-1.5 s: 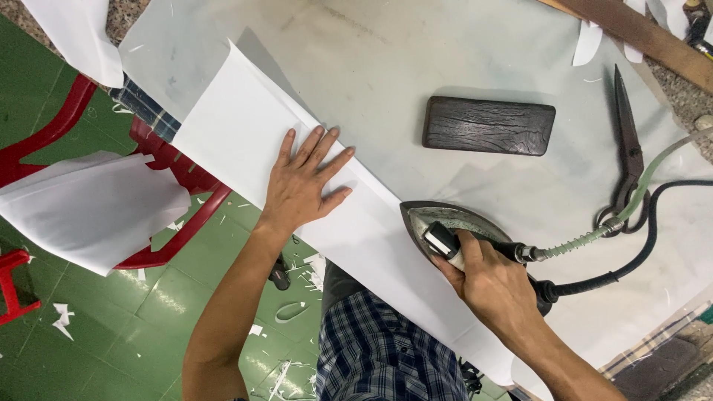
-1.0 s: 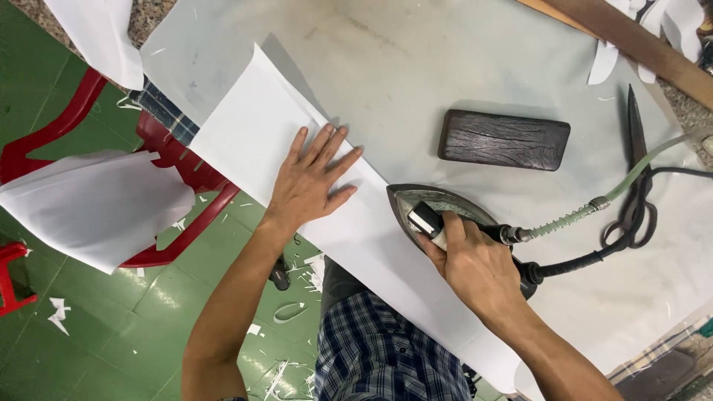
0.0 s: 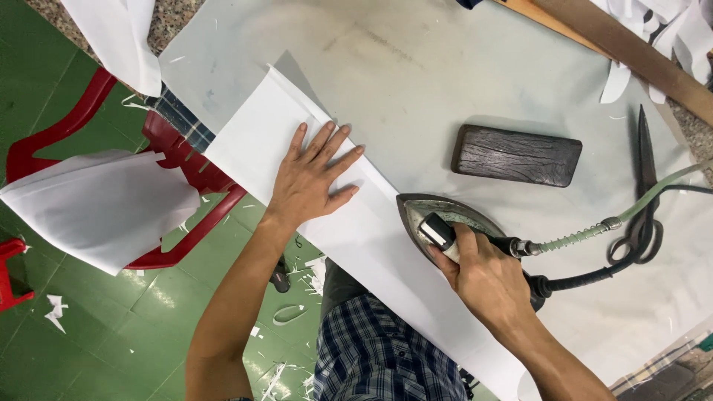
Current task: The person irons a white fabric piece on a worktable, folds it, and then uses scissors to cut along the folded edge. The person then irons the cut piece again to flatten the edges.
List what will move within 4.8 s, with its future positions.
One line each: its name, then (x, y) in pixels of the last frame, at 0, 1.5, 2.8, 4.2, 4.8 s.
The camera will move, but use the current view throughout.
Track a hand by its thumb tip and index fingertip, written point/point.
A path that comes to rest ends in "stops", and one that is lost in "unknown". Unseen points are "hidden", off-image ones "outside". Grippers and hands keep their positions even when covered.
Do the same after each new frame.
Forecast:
metal steam iron: (459, 236) (416, 194) (389, 166) (366, 142) (356, 125)
left hand: (361, 186)/(366, 147) (335, 161)/(339, 126) (320, 146)/(324, 103) (303, 129)/(302, 82) (297, 120)/(294, 74)
right hand: (436, 249)/(459, 227) (391, 200)/(420, 181) (362, 176)/(390, 148) (340, 152)/(366, 122) (324, 134)/(352, 103)

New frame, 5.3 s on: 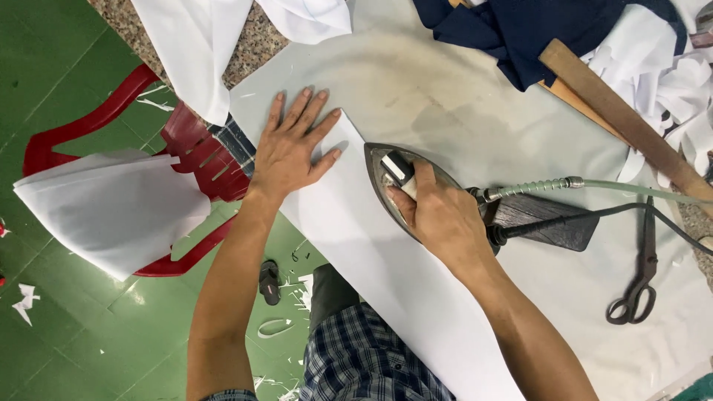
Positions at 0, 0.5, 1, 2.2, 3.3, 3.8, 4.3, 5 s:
metal steam iron: (419, 192) (417, 191) (400, 157) (392, 144) (371, 116) (464, 190) (478, 310) (543, 400)
dark wooden pressing block: (544, 222) (544, 222) (544, 222) (513, 251) (429, 245) (359, 156) (404, 199) (499, 339)
left hand: (343, 148)/(344, 110) (338, 146)/(338, 110) (337, 144)/(335, 106) (495, 271)/(502, 244) (411, 260)/(453, 253) (346, 180)/(386, 155) (392, 221)/(433, 204) (484, 354)/(526, 347)
right hand: (392, 192)/(417, 168) (391, 187)/(424, 177) (361, 145)/(400, 140) (352, 132)/(386, 128) (324, 96)/(356, 90) (464, 182)/(489, 165) (479, 344)/(499, 322) outside

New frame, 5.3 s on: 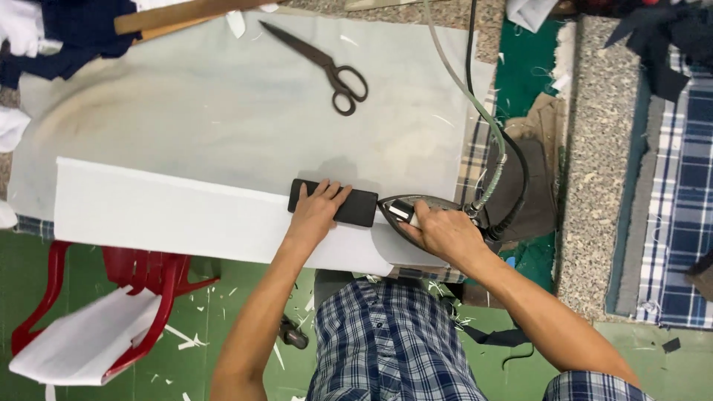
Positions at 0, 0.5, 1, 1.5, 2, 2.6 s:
metal steam iron: (429, 223) (524, 193) (521, 187) (529, 188) stops
dark wooden pressing block: (332, 203) (384, 211) (379, 208) (190, 106) (138, 67) (138, 67)
left hand: (330, 223)/(349, 187) (382, 232)/(401, 197) (375, 228)/(395, 196) (188, 127)/(184, 92) (158, 216)/(149, 187) (118, 180)/(114, 156)
right hand: (402, 227)/(421, 217) (526, 166)/(556, 169) (536, 212)/(566, 182) (374, 224)/(390, 203) (248, 231)/(263, 208) (261, 205)/(265, 193)

